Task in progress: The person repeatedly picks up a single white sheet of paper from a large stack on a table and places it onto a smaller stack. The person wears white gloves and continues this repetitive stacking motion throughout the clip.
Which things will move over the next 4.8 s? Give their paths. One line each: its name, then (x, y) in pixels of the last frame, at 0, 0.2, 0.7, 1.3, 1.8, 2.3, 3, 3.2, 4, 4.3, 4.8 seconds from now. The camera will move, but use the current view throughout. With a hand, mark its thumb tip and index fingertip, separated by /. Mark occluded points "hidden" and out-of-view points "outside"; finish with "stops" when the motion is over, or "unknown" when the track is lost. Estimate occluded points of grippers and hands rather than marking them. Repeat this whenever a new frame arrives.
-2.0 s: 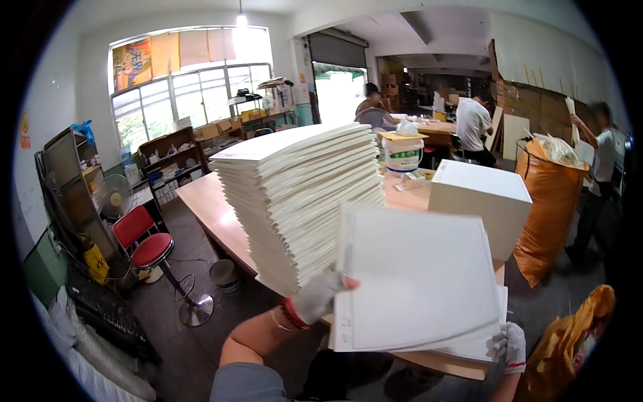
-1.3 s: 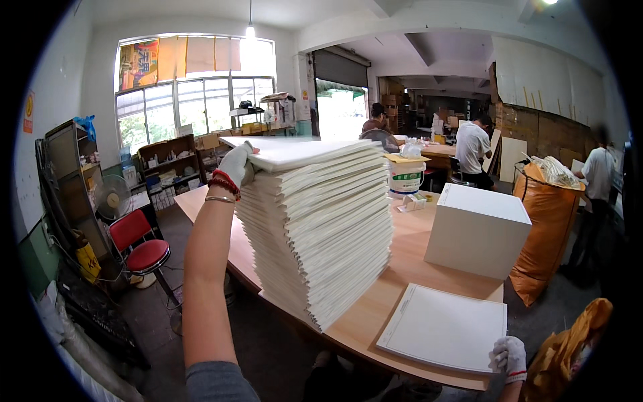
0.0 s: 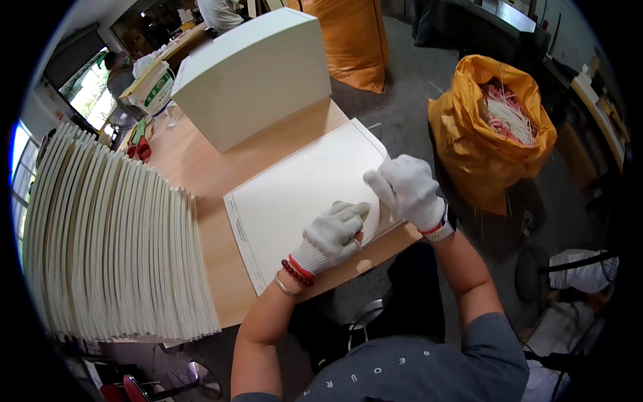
left hand: (358, 232)/(359, 225) (360, 233)/(357, 223) (359, 234)/(363, 210) (361, 232)/(366, 209) (358, 228)/(367, 208) (359, 231)/(366, 209) (367, 231)/(357, 208) (365, 229)/(358, 207) (362, 226)/(369, 202) (361, 227)/(372, 203) (358, 225)/(375, 201)
right hand: (373, 182)/(385, 179) (387, 176)/(385, 160) (388, 172)/(388, 164) (390, 162)/(394, 171) (390, 165)/(396, 178) (390, 167)/(397, 177) (395, 170)/(396, 174) (394, 172)/(397, 176) (393, 170)/(401, 185) stops

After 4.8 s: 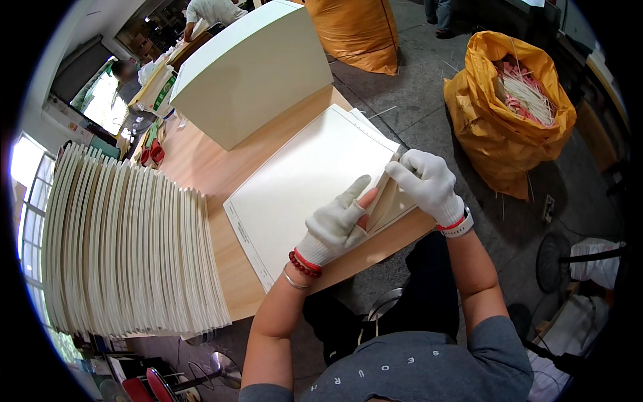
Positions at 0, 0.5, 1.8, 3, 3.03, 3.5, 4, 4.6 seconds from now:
bundle of white paper sheets: (310, 190) (310, 190) (303, 187) (52, 224) (55, 230) stops
bundle of white paper sheets: hidden hidden hidden (325, 199) (325, 199) (347, 180) (263, 88) (229, 47)
left hand: (362, 220)/(378, 195) (371, 228)/(373, 203) (253, 252)/(252, 229) (47, 281)/(47, 279) (50, 276)/(49, 275) (149, 331)/(116, 308) (216, 188)/(206, 174) (193, 88)/(186, 90)
right hand: (394, 164)/(406, 178) (397, 161)/(405, 177) (402, 153)/(388, 144) (420, 173)/(419, 173) (423, 174)/(421, 174) (449, 185)/(440, 166) (412, 72)/(400, 57) (292, 6)/(297, 14)

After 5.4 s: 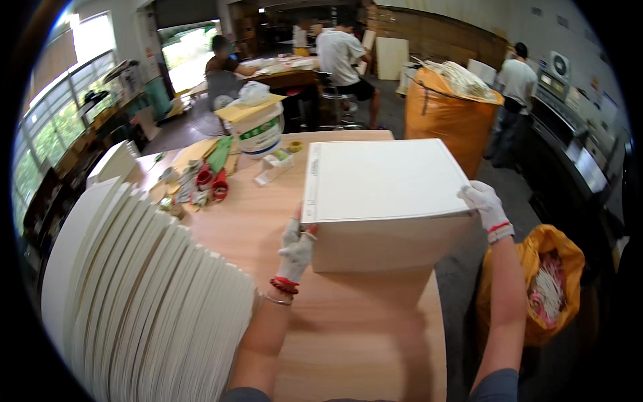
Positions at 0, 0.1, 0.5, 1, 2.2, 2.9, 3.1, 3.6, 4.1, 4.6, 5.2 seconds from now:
bundle of white paper sheets: (382, 178) (384, 179) (383, 181) (380, 179) (387, 253) (406, 309) (414, 333) (409, 334) (409, 329) (428, 371) (423, 366)
squared block of stacked white paper: (380, 223) (380, 223) (380, 223) (382, 217) (388, 297) (398, 355) (409, 378) (403, 369) (398, 356) (411, 380) (397, 355)
left hand: (314, 227)/(302, 203) (311, 226)/(299, 204) (310, 225)/(297, 204) (290, 225)/(296, 219) (294, 304)/(300, 299) (275, 362)/(276, 349) outside/(255, 364) outside/(251, 376) outside/(258, 376) outside/(264, 374) (302, 398)/(280, 380)
right hand: (463, 185)/(458, 189) (462, 186)/(457, 189) (459, 188)/(458, 189) (459, 215)/(463, 204) (459, 287)/(444, 284) (482, 324)/(465, 319) (513, 273)/(498, 263) (496, 239)/(472, 232) (489, 230)/(467, 228) (516, 376)/(521, 349) (493, 388)/(501, 364)

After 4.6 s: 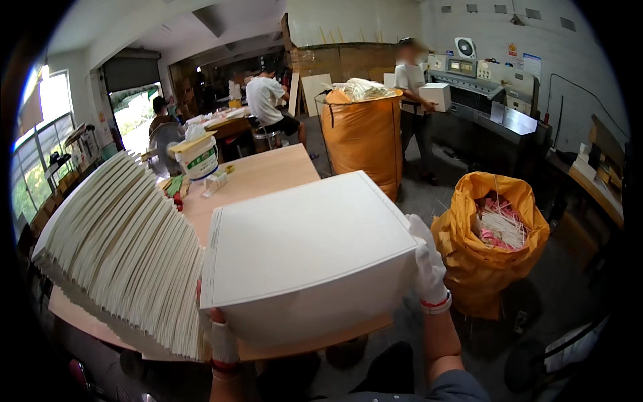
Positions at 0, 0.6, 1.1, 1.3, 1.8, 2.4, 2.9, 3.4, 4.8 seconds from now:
left hand: (210, 307)/(198, 282) (244, 334)/(222, 316) outside outside outside outside outside outside outside
right hand: (425, 239)/(414, 216) (435, 284)/(433, 262) (348, 377)/(342, 377) (335, 399)/(325, 399) outside outside (166, 400)/outside outside outside

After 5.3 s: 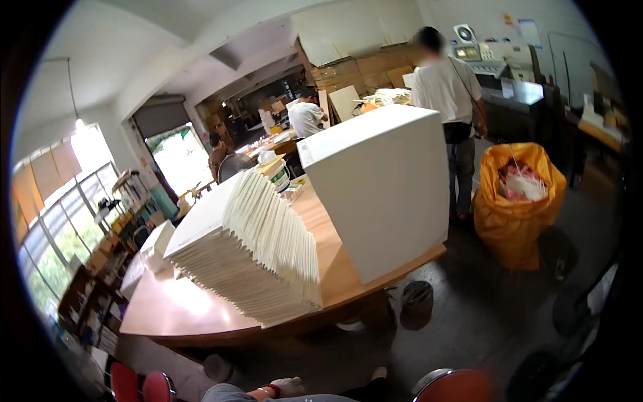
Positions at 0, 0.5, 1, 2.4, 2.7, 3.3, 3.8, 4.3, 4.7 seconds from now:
round red-brown stool: (454, 387) (456, 374) hidden hidden hidden hidden hidden hidden hidden
left hand: (303, 388)/(301, 386) (331, 322)/(332, 316) (336, 158)/(339, 148) (397, 130)/(388, 119) (395, 140)/(393, 116) (396, 136)/(398, 116) (389, 132)/(397, 120) (386, 130)/(399, 120) (394, 131)/(396, 120)
right hand: outside (511, 263)/(505, 274) (452, 99)/(452, 104) (418, 87)/(419, 91) (419, 88)/(419, 86) (419, 92)/(419, 84) (418, 91)/(418, 89) stops

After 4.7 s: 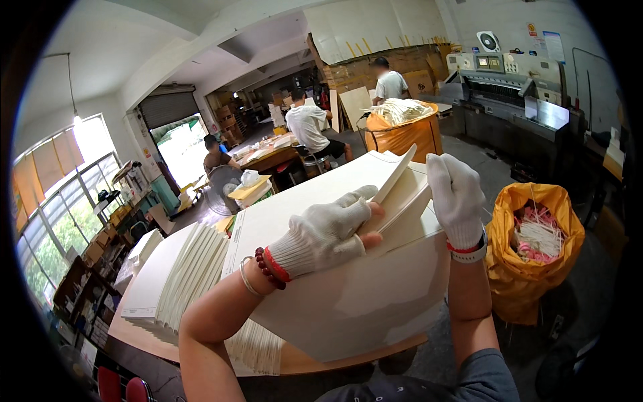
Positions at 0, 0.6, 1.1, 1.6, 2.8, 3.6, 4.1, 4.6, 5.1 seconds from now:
bundle of white paper sheets: (321, 202) (321, 202) (320, 202) (320, 202) (324, 206) (258, 248) (154, 251) (158, 269) (158, 269)
bundle of white paper sheets: hidden hidden hidden hidden hidden (323, 224) (323, 224) (323, 224) (335, 211)
left hand: (366, 237)/(375, 215) (370, 245)/(383, 215) (363, 235)/(382, 210) (364, 239)/(380, 213) (370, 252)/(386, 210) (194, 306)/(197, 290) (132, 292)/(131, 285) (139, 309)/(117, 299) (363, 245)/(364, 238)
right hand: (430, 166)/(430, 167) (429, 166)/(428, 168) (428, 166)/(427, 166) (428, 166)/(428, 170) (431, 185)/(421, 184) (430, 162)/(422, 176) (428, 162)/(422, 177) (454, 166)/(442, 170) (449, 206)/(443, 195)

